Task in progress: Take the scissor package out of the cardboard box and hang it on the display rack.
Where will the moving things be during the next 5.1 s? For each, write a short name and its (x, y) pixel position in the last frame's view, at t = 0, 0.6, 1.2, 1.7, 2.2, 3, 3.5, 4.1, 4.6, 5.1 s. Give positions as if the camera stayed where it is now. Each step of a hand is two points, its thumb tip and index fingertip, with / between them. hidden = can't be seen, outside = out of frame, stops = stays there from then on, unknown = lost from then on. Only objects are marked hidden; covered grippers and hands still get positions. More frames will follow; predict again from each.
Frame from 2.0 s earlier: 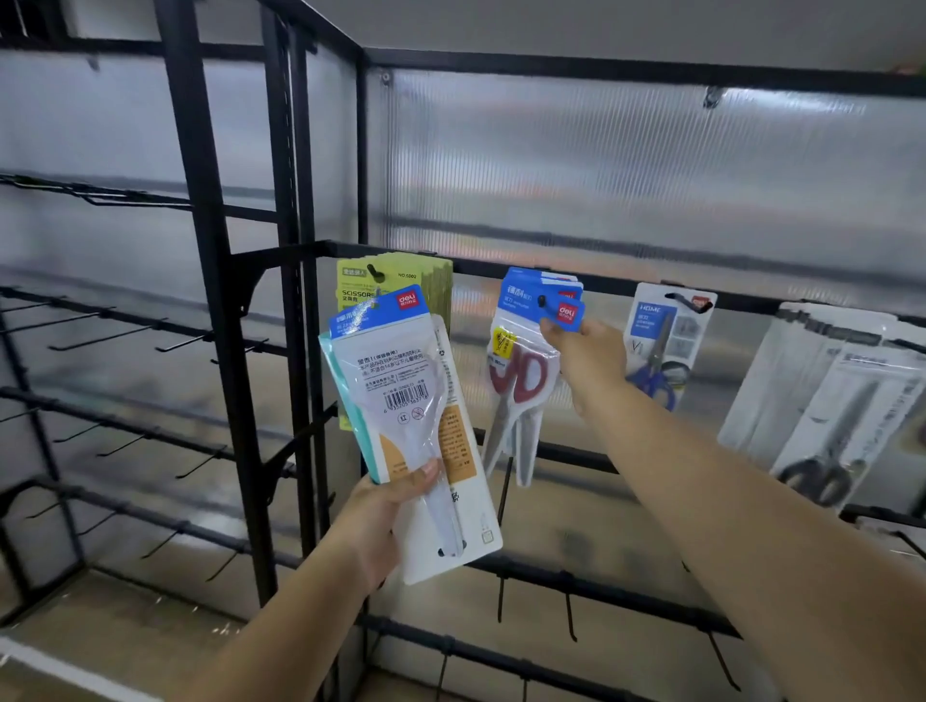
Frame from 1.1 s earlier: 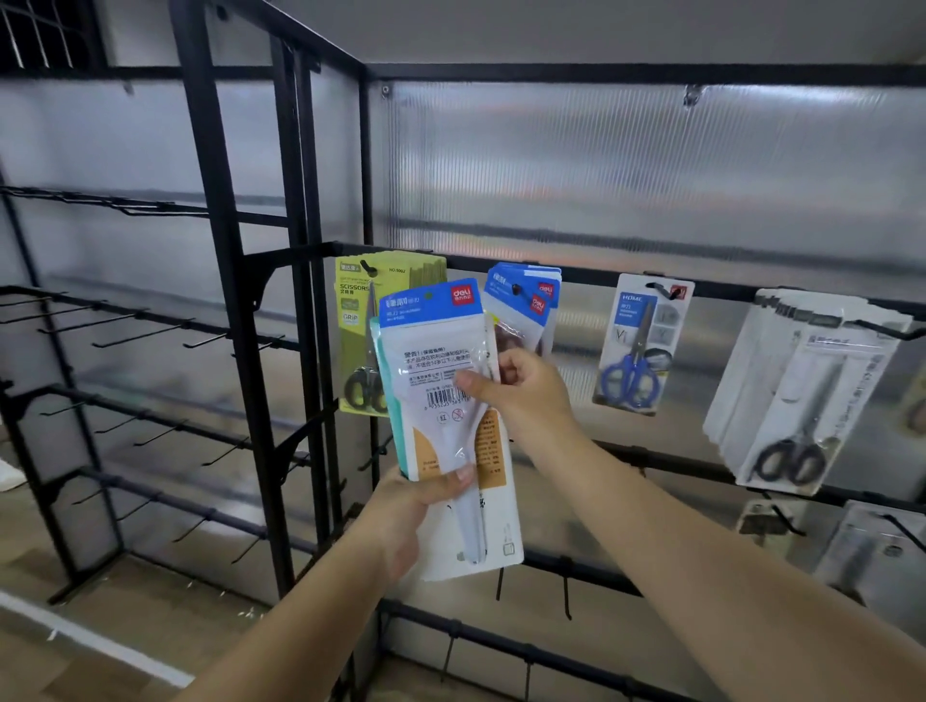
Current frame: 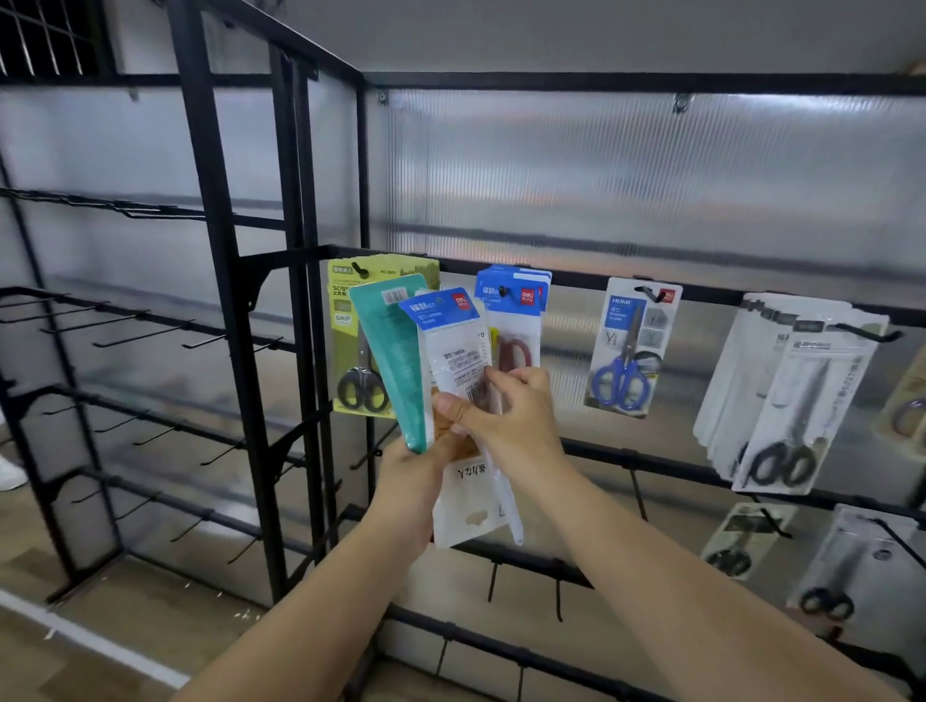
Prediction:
red-handled scissors in blue-topped pouch: (463, 384) (490, 385) (485, 371) (497, 374) (504, 357) stops
black scissors on white card with tan back label: (463, 485) (413, 396) (389, 384) (386, 389) (435, 435) (571, 523) (734, 571) (869, 458) (849, 439) (803, 396)
teal scissors package: (395, 355) (335, 342) (297, 330) (290, 333) (370, 379) (399, 472) (497, 523) (605, 520) (654, 474) (712, 473)
left hand: (468, 424)/(472, 415) (420, 416)/(421, 398) (391, 400)/(390, 384) (383, 405)/(383, 388) (420, 470)/(423, 445) (403, 497)/(408, 487) (500, 555)/(497, 547) (612, 552)/(604, 543) (668, 507)/(650, 495) (648, 477)/(666, 458)
right hand: (435, 389)/(470, 362) (495, 353)/(489, 350) (494, 339)/(490, 334) (499, 348)/(498, 349) (484, 391)/(433, 456) (575, 514)/(566, 473) (751, 573)/(790, 489) (915, 449)/outside (909, 425)/outside (818, 415)/(738, 457)

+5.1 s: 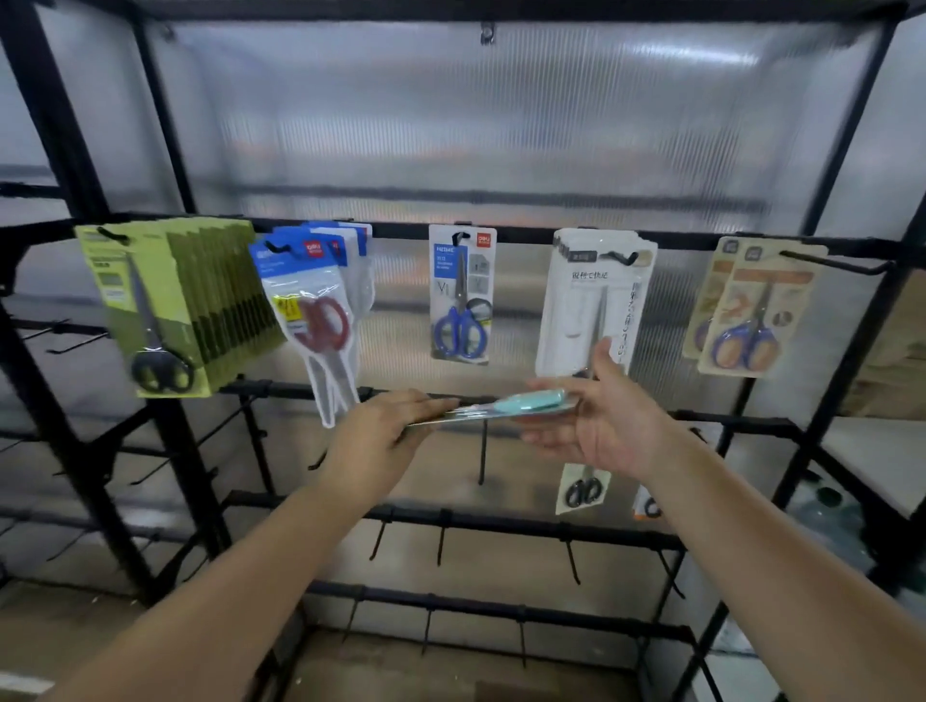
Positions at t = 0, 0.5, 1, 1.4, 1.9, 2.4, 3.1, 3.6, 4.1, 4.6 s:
teal scissors package: (495, 410) (419, 408) (539, 504) (599, 588) (498, 555) (484, 557) (482, 545) (484, 531) (483, 432) (483, 432)
left hand: (434, 422)/(452, 401) (379, 410)/(378, 395) (506, 508)/(510, 492) (565, 576)/(561, 554) (456, 559)/(442, 528) (457, 570)/(460, 546) (448, 558)/(454, 537) (451, 573)/(444, 555) (436, 543)/(433, 532) outside
right hand: (583, 342)/(525, 391) (453, 450)/(459, 408) (566, 547)/(566, 529) (610, 650)/(607, 546) (505, 604)/(520, 516) (491, 602)/(505, 518) (483, 568)/(501, 507) (485, 554)/(508, 493) (495, 516)/(491, 495) outside

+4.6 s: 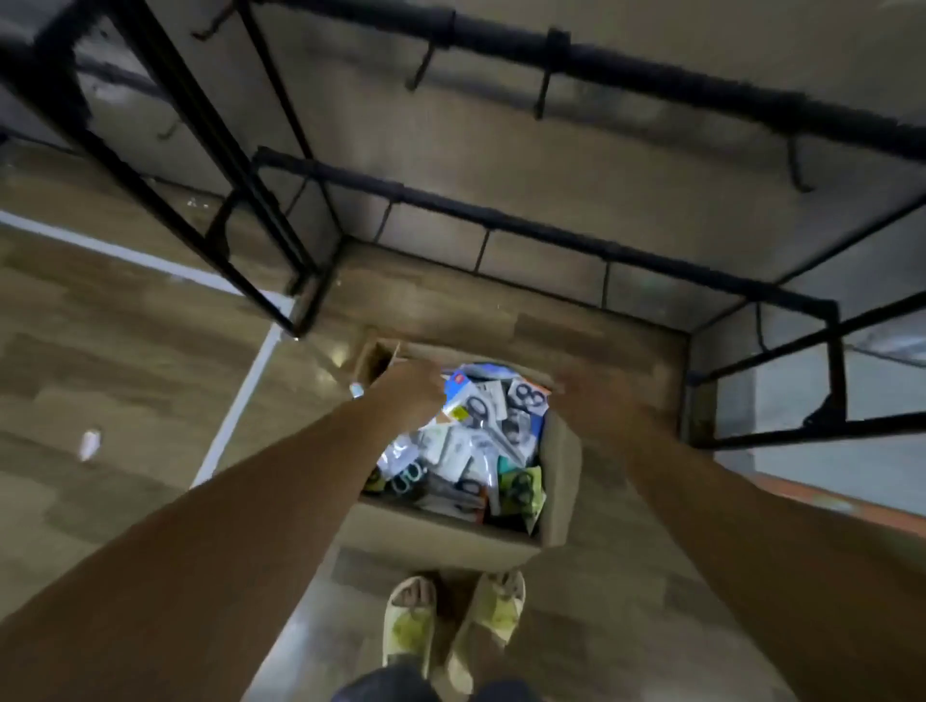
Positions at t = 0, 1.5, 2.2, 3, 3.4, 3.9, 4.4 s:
black scissors in blue-topped pouch with yellow sticker: (475, 408) (485, 408) (523, 400) hidden hidden hidden hidden
black scissors in blue-topped pouch with yellow sticker: hidden (496, 469) (535, 488) hidden hidden hidden hidden
left hand: (440, 383)/(438, 380) (452, 425)/(452, 415) (487, 462)/(458, 433) unknown
right hand: (555, 392)/(557, 382) (494, 459)/(502, 442) (532, 460)/(540, 445) unknown

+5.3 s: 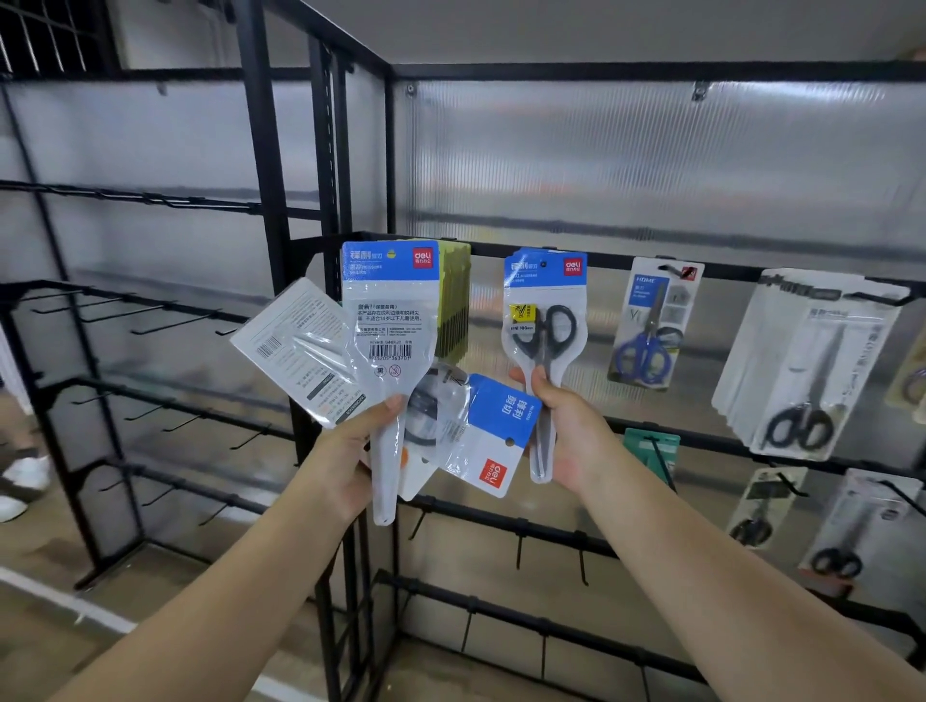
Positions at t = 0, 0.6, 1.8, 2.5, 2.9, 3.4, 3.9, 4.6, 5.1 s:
black scissors in blue-and-white-topped pouch: (475, 424) (477, 431) (572, 438) (517, 531) (534, 540) (534, 431) stops
black scissors in blue-topped pouch with yellow sticker: (389, 352) (416, 364) (524, 427) (423, 430) (383, 414) (375, 413) (348, 422) (384, 481) (474, 489)
black scissors on white-and-orange card: (304, 355) (315, 359) (383, 436) (361, 456) (370, 459) (384, 458) (384, 478) (397, 481) (418, 481)
teal scissors package: hidden hidden hidden hidden hidden (415, 428) (424, 454) (435, 440) (457, 450)
left hand: (404, 404)/(406, 385) (420, 412)/(414, 386) (466, 463)/(467, 469) (425, 503)/(420, 489) (421, 512)/(422, 494) (427, 515)/(425, 498) (406, 499)/(410, 486) (426, 497)/(432, 486) (442, 495)/(440, 487)
right hand: (526, 369)/(502, 378) (545, 398)/(546, 399) (651, 426)/(647, 421) (513, 466)/(517, 469) (518, 474)/(522, 475) (492, 482)/(479, 494) (457, 479)/(460, 487) (469, 498)/(497, 457) (518, 494)/(537, 463)

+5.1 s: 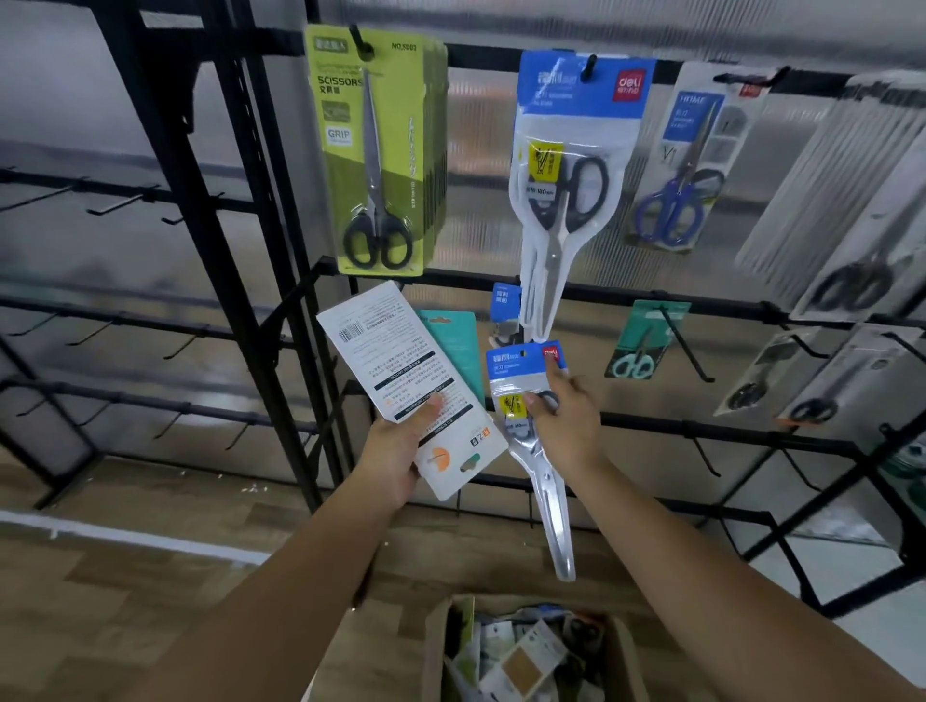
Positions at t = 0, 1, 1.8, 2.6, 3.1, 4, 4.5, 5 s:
black scissors in blue-topped pouch with yellow sticker: (532, 424) (520, 347) stops
black scissors on white-and-orange card: (412, 388) (409, 394) (419, 392) (449, 469) (485, 393) (908, 339) outside outside
teal scissors package: (456, 347) (435, 355) (460, 348) (396, 405) (390, 356) (795, 312) (810, 347) (762, 401)
left hand: (444, 401)/(440, 393) (427, 408)/(422, 397) (440, 416)/(431, 395) (390, 470)/(397, 445) (424, 444)/(418, 410) (800, 351)/(791, 333) (806, 369)/(802, 361) (765, 419)/(742, 409)
right hand: (529, 389)/(546, 351) (487, 395)/(489, 398) (451, 450)/(469, 433) (524, 410)/(506, 409) (469, 423)/(466, 398) outside outside outside

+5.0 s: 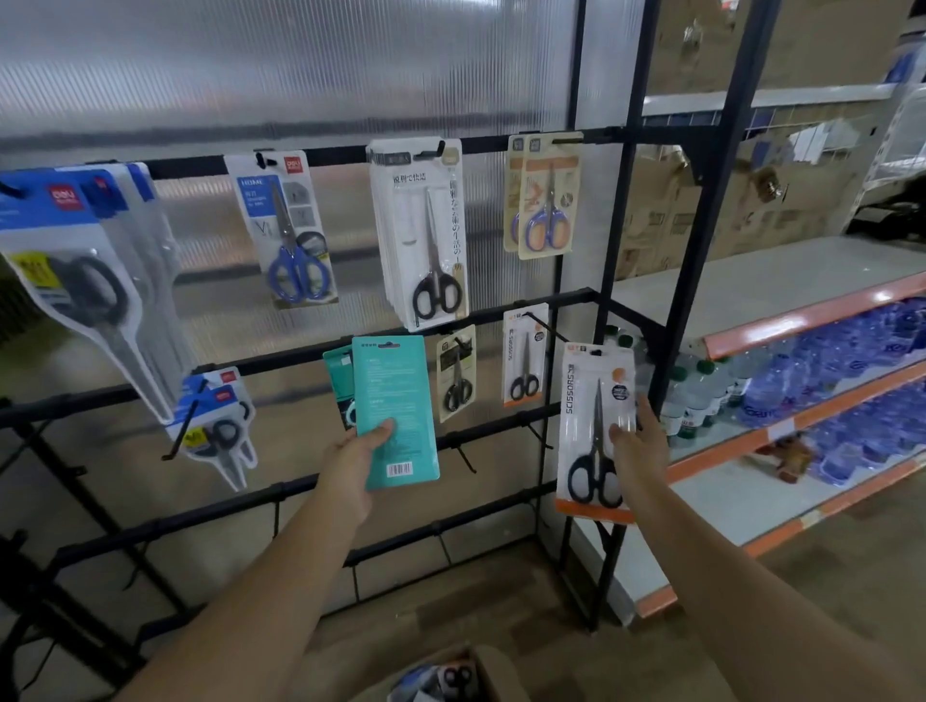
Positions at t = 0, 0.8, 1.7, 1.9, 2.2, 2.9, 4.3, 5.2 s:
black scissors on white-and-orange card: (596, 431) (591, 413) (501, 355) (501, 355) (501, 355) (501, 355) hidden hidden
teal scissors package: (395, 410) (426, 428) (390, 448) (386, 445) (378, 457) (375, 434) hidden hidden
left hand: (396, 425)/(389, 421) (428, 442)/(422, 439) (381, 475)/(389, 486) (382, 482)/(397, 491) (345, 511)/(352, 518) (301, 498)/(312, 500) outside outside
right hand: (618, 429)/(638, 393) (611, 406)/(607, 368) (403, 429)/(400, 411) (380, 433)/(402, 387) (361, 436)/(374, 380) (359, 414)/(370, 378) outside outside

